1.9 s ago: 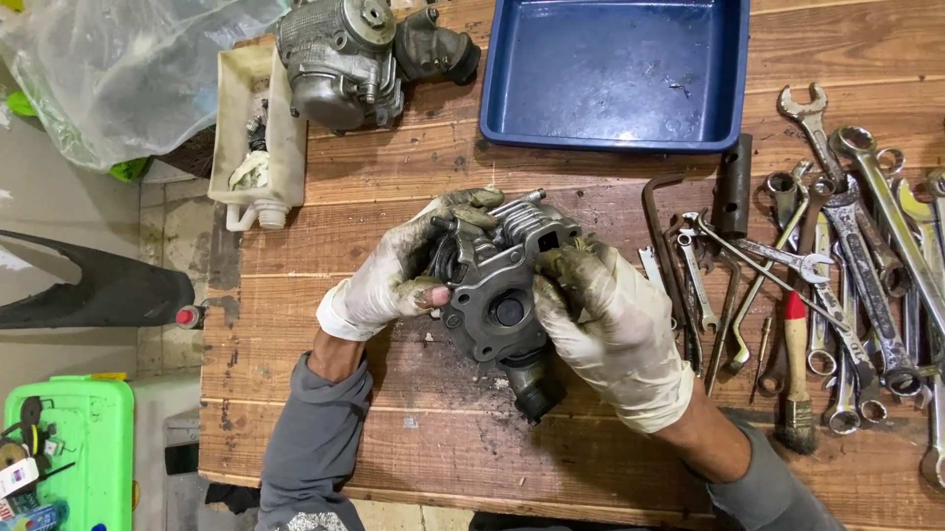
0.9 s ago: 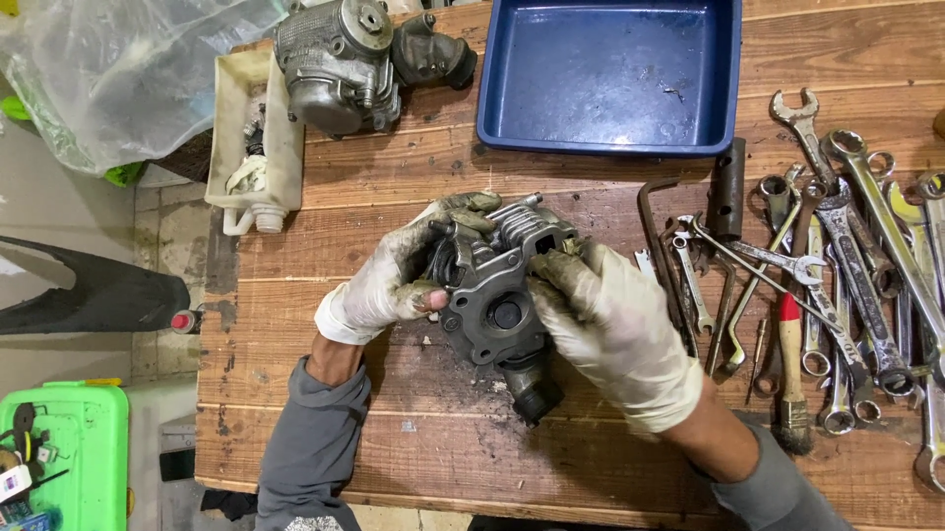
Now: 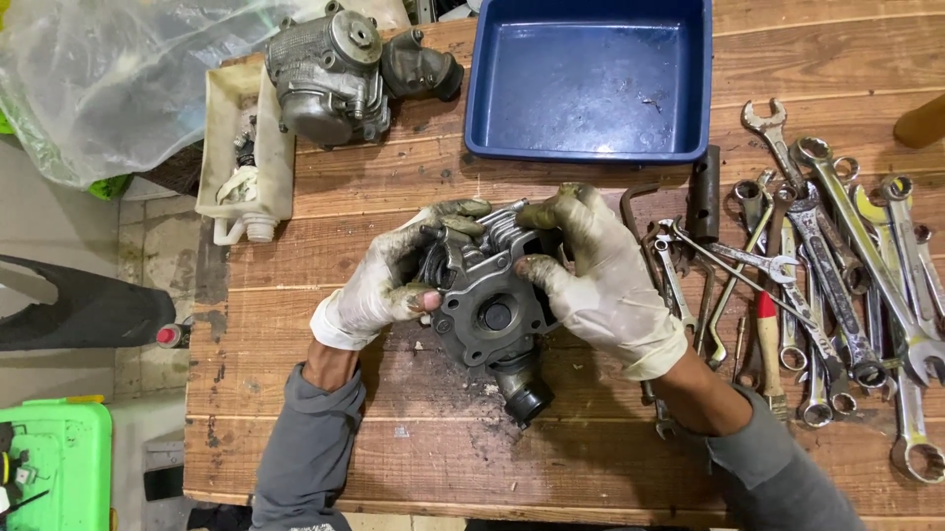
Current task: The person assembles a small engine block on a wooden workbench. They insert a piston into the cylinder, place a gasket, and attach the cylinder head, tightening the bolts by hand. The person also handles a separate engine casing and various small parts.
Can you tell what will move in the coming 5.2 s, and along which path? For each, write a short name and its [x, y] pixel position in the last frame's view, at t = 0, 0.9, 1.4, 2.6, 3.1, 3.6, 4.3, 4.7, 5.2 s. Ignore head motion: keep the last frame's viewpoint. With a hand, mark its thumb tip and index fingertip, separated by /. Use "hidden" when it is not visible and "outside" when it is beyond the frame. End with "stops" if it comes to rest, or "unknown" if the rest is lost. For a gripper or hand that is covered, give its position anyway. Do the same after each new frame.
gray metal cylinder head with spark plug: [492, 298] [494, 302] [497, 306] [501, 322] stops
left hand: [439, 297]/[478, 225] [451, 308]/[473, 230] [451, 294]/[461, 212] [489, 335]/[424, 233] [501, 321]/[433, 246] [504, 328]/[435, 251] [495, 330]/[437, 257] [502, 336]/[440, 249] [471, 320]/[436, 245]
right hand: [526, 266]/[526, 221] [514, 261]/[526, 219] [521, 264]/[531, 224] [524, 298]/[561, 244] [534, 297]/[568, 253] [527, 307]/[561, 258] [500, 314]/[535, 266] [550, 304]/[570, 265] [574, 280]/[567, 249]

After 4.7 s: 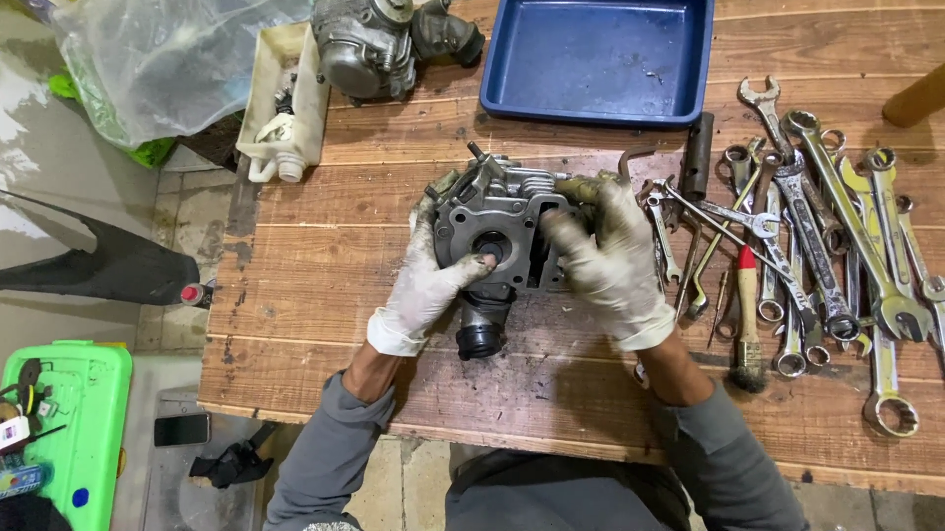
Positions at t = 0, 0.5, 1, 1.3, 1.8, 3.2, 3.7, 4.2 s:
gray metal cylinder head with spark plug: [495, 236] [495, 236] [495, 230] [500, 229] [499, 228] [510, 259] [500, 262] [513, 263]
left hand: [497, 248]/[449, 171] [470, 228]/[446, 167] [470, 222]/[456, 186] [458, 217]/[446, 184] [473, 243]/[448, 200] [499, 322]/[482, 216] [504, 328]/[475, 215] [517, 325]/[502, 238]
right hand: [540, 212]/[560, 180] [563, 195]/[561, 172] [546, 201]/[556, 177] [545, 213]/[554, 185] [546, 203]/[554, 152] [630, 278]/[646, 231] [560, 292]/[576, 237] [601, 308]/[629, 290]

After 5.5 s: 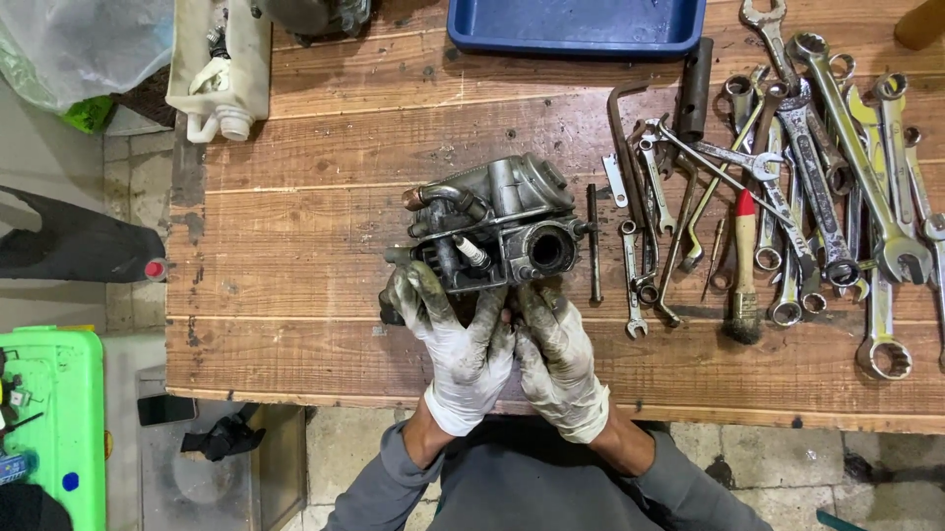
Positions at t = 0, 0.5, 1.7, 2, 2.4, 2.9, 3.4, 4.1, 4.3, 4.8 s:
left hand: [501, 313]/[508, 288] [496, 311]/[504, 286] [494, 320]/[499, 298] [506, 297]/[453, 280] [501, 289]/[455, 187] [505, 279]/[469, 183] [510, 307]/[469, 209] [515, 278]/[463, 223] [508, 272]/[455, 229] [505, 275]/[457, 229]
right hand: [521, 331]/[518, 299] [523, 324]/[523, 289] [532, 314]/[539, 293] [537, 280]/[603, 239] [524, 282]/[592, 210] [530, 284]/[577, 221] [628, 250]/[670, 177] [574, 274]/[579, 272] [531, 319]/[551, 292] [508, 334]/[525, 301]

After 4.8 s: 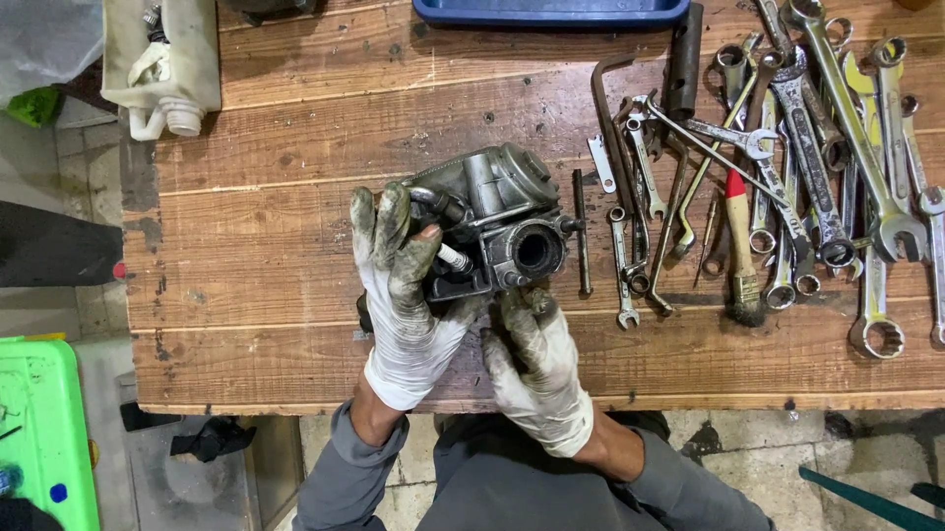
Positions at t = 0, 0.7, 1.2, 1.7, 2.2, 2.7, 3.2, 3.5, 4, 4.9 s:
gray metal cylinder head with spark plug: [478, 229] [472, 191] [470, 204] [477, 238] [460, 232] [466, 231] [471, 228] [471, 230] [473, 248] [454, 175]
left hand: [489, 278]/[433, 235] [480, 235]/[409, 165] [480, 236]/[417, 184] [481, 320]/[423, 210] [415, 227]/[420, 169] [437, 255]/[437, 172] [446, 260]/[453, 174] [445, 262]/[451, 175] [471, 284]/[448, 188] [513, 233]/[402, 163]
right hand: [495, 337]/[511, 305] [496, 310]/[510, 267] [525, 261]/[591, 209] [581, 238]/[542, 213] [497, 211]/[498, 188] [513, 236]/[501, 192] [528, 230]/[494, 203] [526, 232]/[495, 201] [524, 241]/[509, 208] [421, 110]/[397, 91]

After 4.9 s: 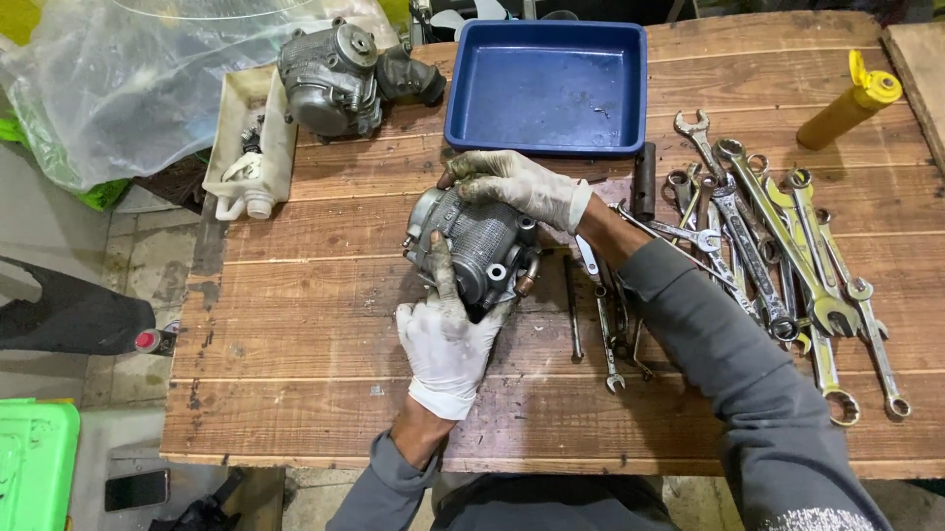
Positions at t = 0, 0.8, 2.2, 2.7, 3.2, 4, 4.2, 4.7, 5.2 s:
left hand: [516, 294]/[436, 237] [498, 325]/[426, 237] [439, 234]/[417, 203] [429, 236]/[409, 206] [439, 235]/[411, 194] [440, 229]/[407, 187] [438, 224]/[405, 182] [439, 214]/[407, 176] [441, 217]/[411, 173]
right hand: [452, 201]/[436, 189] [519, 274]/[524, 189] [516, 267]/[526, 208] [515, 260]/[522, 204] [516, 258]/[525, 199] [526, 243]/[531, 193] [525, 239]/[531, 190] [523, 228]/[530, 183] [521, 229]/[524, 185]

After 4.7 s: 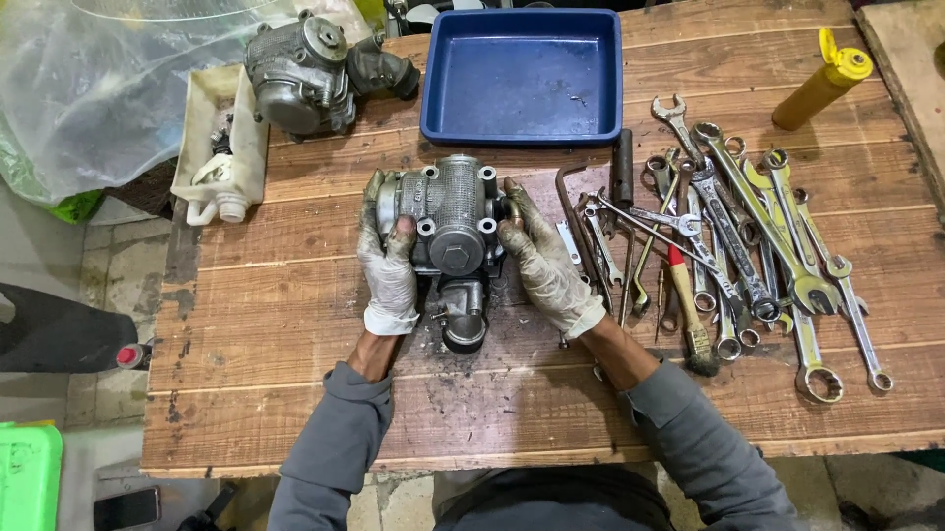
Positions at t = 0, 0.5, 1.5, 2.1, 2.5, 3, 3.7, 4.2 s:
left hand: [414, 211]/[380, 173] [416, 214]/[383, 170] [412, 202]/[401, 162] [405, 208]/[390, 165] stops
right hand: [500, 221]/[506, 175] [498, 223]/[500, 178] [496, 258]/[490, 238] [534, 232]/[527, 199] [543, 232]/[542, 217] [514, 299]/[517, 275] [511, 286]/[520, 265] [565, 136]/[557, 134]

